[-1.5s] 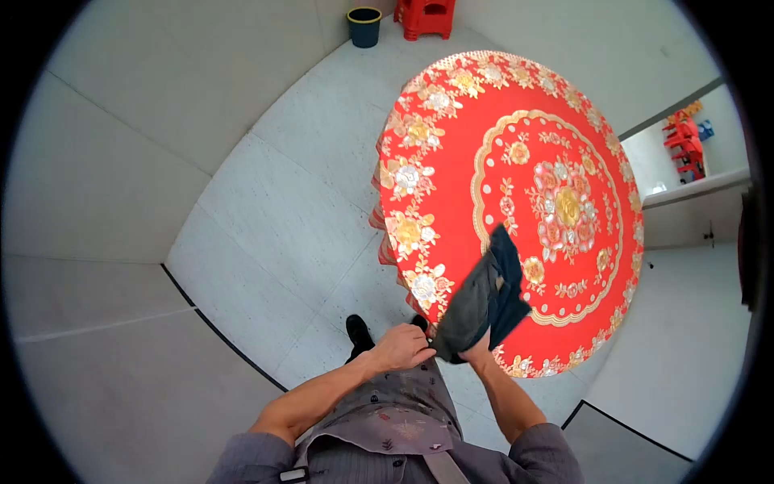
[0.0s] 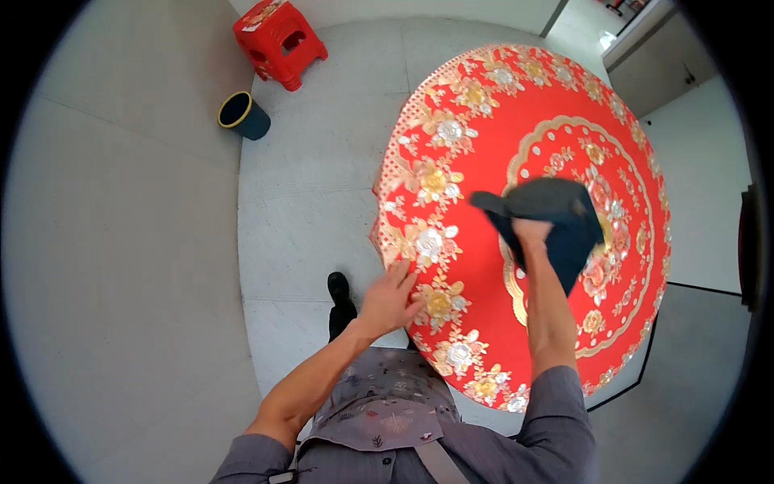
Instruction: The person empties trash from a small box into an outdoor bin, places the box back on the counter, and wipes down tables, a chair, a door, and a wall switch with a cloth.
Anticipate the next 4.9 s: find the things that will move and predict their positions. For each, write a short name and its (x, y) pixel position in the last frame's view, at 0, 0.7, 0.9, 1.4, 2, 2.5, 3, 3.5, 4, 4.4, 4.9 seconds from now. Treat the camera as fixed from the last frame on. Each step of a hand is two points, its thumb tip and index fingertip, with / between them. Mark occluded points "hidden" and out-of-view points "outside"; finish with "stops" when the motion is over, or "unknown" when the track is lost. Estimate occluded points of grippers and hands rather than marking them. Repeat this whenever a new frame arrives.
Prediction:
dark gray and blue cleaning cloth: (554, 218) (435, 269) (440, 210) (577, 145) (478, 86) (480, 245) (616, 193) (595, 95) (511, 69) (496, 29) outside
left hand: (419, 299)/(412, 271) (371, 219)/(376, 210) (389, 180)/(393, 158) (375, 97)/(380, 86) (430, 51)/(444, 47) (477, 44)/(491, 43) (498, 45)/(509, 49) (503, 43)/(511, 49) (473, 3)/(475, 10) outside outside
right hand: (513, 200)/(523, 192) (381, 274)/(401, 257) (393, 185)/(416, 169) (571, 121)/(578, 131) (442, 72)/(459, 76) (491, 217)/(500, 249) (609, 165)/(618, 181) (567, 67)/(579, 73) (480, 46)/(492, 56) (479, 17)/(482, 21) outside

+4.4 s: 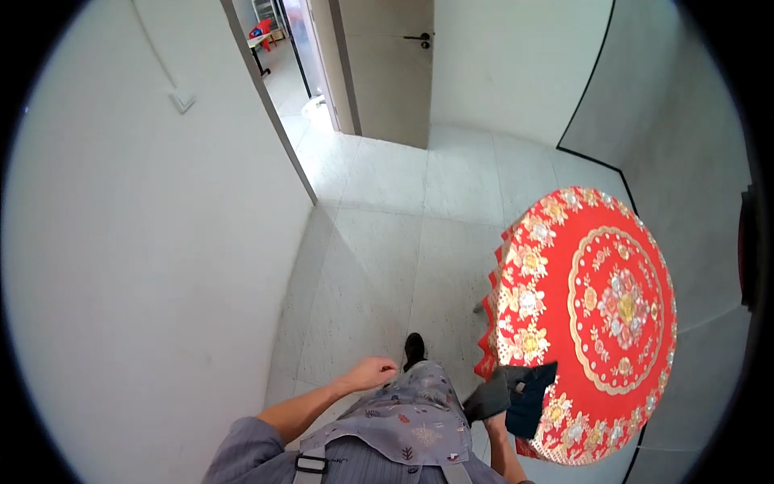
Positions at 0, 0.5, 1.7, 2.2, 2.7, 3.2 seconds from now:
dark gray and blue cleaning cloth: (516, 393) (415, 154) (301, 106) (198, 93) (195, 108) (273, 116)
left hand: (395, 373)/(394, 370) (357, 254)/(356, 254) (293, 103)/(294, 100) (208, 114)/(205, 115) (204, 121)/(200, 124) (287, 125)/(285, 125)
right hand: (478, 398)/(479, 394) (419, 160)/(422, 143) (299, 119)/(295, 115) (195, 103)/(188, 90) (186, 113)/(177, 112) (273, 122)/(263, 116)

